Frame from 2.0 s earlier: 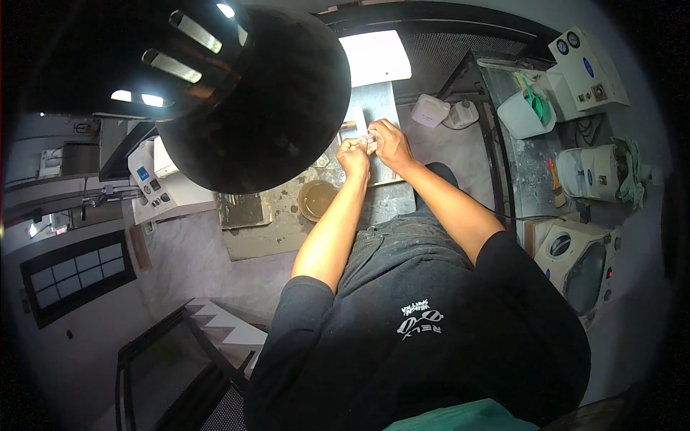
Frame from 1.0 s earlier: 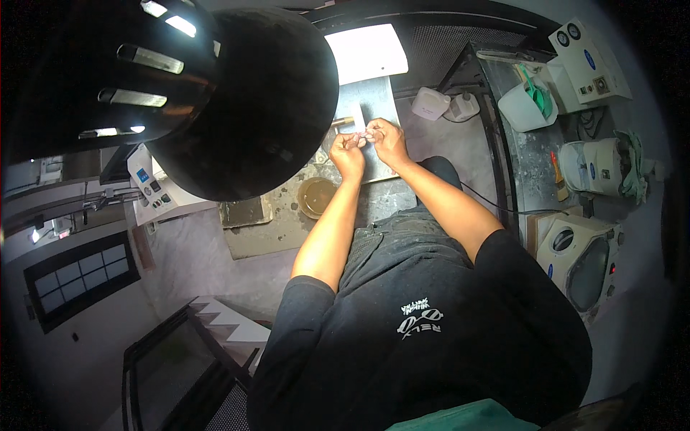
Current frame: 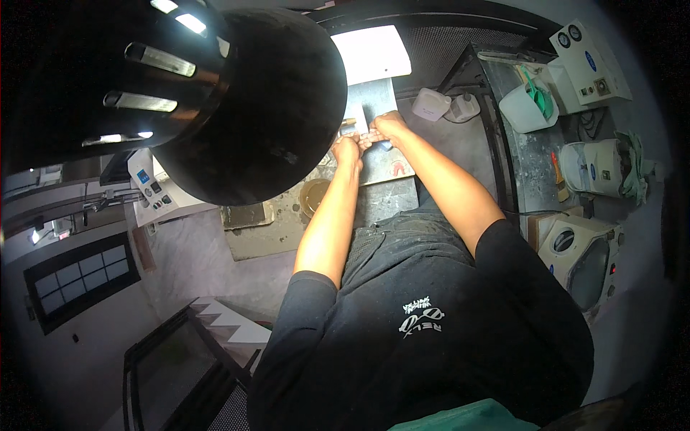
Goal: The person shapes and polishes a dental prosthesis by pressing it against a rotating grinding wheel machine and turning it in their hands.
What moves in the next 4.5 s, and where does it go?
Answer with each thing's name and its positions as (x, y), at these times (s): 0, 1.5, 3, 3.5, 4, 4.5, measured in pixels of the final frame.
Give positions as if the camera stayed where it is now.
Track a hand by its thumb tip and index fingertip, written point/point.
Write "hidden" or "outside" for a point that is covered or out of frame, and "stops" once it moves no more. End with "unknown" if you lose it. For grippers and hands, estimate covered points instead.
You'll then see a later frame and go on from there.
small pink dental prosthesis: (363, 139) (364, 139) (363, 139) (360, 141) (352, 166) (357, 182)
left hand: (356, 132)/(359, 132) (355, 136)/(355, 134) (356, 132)/(359, 132) (350, 135)/(352, 135) (332, 165)/(333, 160) (336, 183)/(343, 177)
right hand: (370, 123)/(371, 126) (371, 130)/(370, 129) (374, 122)/(370, 128) (372, 130)/(367, 134) (372, 158)/(364, 153) (379, 173)/(372, 170)

